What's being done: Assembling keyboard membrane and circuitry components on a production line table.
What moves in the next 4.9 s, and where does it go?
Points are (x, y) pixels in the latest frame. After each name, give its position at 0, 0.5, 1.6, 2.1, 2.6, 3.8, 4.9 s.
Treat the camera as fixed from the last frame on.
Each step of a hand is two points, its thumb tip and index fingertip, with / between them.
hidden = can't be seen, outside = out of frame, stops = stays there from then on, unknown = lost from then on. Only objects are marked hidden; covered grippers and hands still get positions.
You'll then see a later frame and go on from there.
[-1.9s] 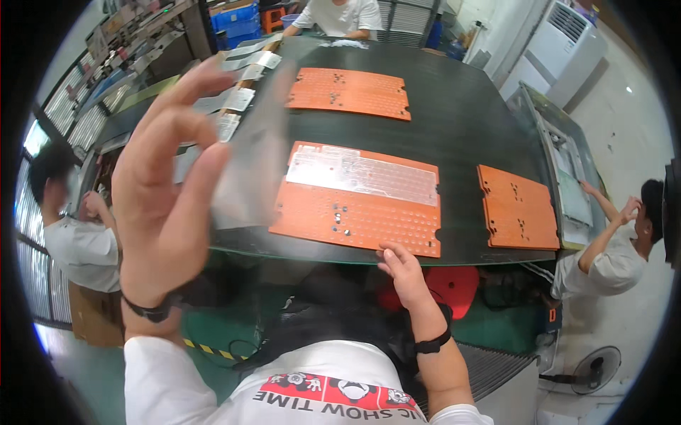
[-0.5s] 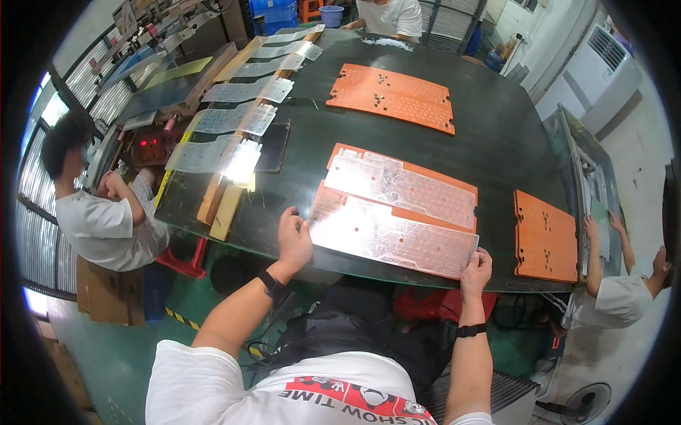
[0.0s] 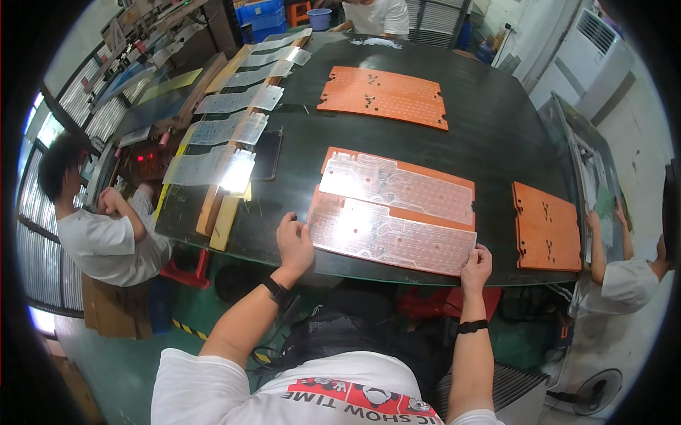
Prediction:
clear keyboard circuit membrane: (392, 236) (394, 237) (397, 236) (386, 236) (394, 232) (477, 287) (477, 287)
left hand: (305, 228)/(302, 229) (336, 255)/(325, 224) (348, 258)/(333, 222) (429, 266)/(420, 227) (342, 233)/(326, 196) (389, 200)/(376, 167) (320, 196)/(306, 179)
right hand: (473, 250)/(471, 253) (468, 251)/(466, 252) (433, 257)/(454, 239) (431, 251)/(462, 229) (436, 249)/(467, 228) (446, 210)/(473, 192) (393, 164)/(401, 173)

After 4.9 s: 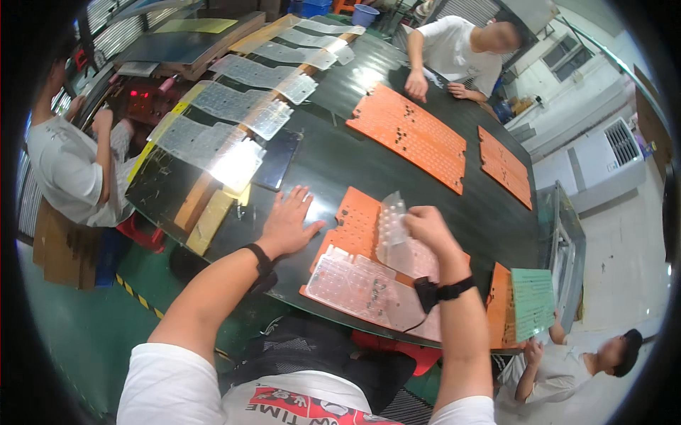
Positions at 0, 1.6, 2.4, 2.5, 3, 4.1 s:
clear keyboard circuit membrane: (370, 295) (370, 295) (370, 295) (370, 295) (379, 291) (531, 352)
clear keyboard circuit membrane: (398, 239) outside hidden hidden hidden hidden
left hand: (319, 221)/(309, 195) (416, 415)/(439, 415) (396, 342)/(415, 334) (398, 339)/(416, 331) (284, 239)/(281, 238) (438, 387)/(446, 375)
right hand: (406, 217)/(408, 228) outside outside outside (366, 305)/(371, 299) (576, 382)/(570, 389)

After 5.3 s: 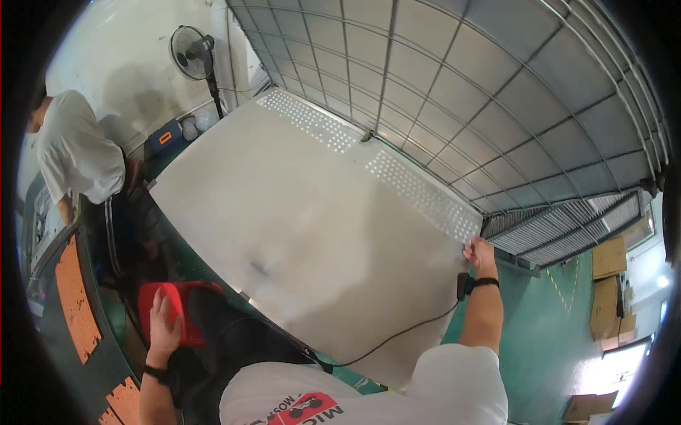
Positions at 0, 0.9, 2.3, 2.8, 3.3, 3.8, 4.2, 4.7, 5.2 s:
orange perforated jig board: (126, 402) outside (80, 323) stops
left hand: (179, 320)/(168, 295) outside outside outside outside unknown
right hand: (473, 239)/(472, 236) (136, 325)/(133, 317) (119, 404)/(107, 387) (157, 409)/(126, 397) (142, 388)/(129, 379) outside/(159, 424) (134, 413)/(145, 423) (123, 382)/(128, 382) (129, 382)/(133, 381)

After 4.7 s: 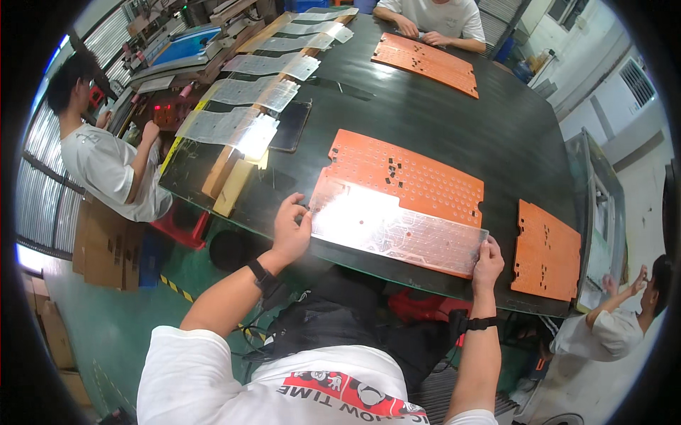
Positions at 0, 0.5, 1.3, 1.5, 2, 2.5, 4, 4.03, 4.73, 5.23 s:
clear keyboard circuit membrane: (227, 129) (227, 129) (227, 129) (227, 129) (226, 125) (444, 113) (409, 177) (409, 176) (411, 176) (423, 181)
left hand: (308, 215)/(306, 215) (308, 214)/(305, 213) (333, 242)/(326, 210) (339, 245)/(331, 213) (261, 153)/(260, 140) (370, 107)/(375, 105) (337, 176)/(330, 162) (342, 178)/(333, 159) (351, 191)/(341, 163) (347, 188)/(342, 161)
right hand: (486, 242)/(480, 243) (478, 243)/(473, 245) (462, 249)/(470, 240) (443, 267)/(456, 245) (486, 249)/(486, 249) (430, 213)/(422, 209) (481, 202)/(480, 204) (480, 202)/(479, 204) (474, 202)/(478, 202) (426, 206)/(458, 195)

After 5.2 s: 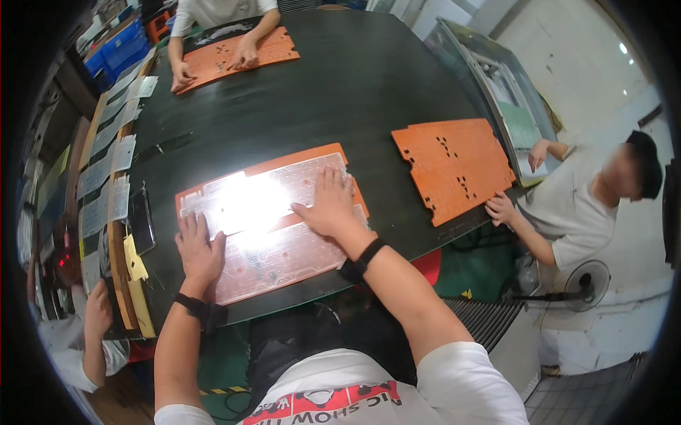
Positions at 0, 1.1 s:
left hand: (219, 237)/(200, 216) (255, 208)/(232, 176)

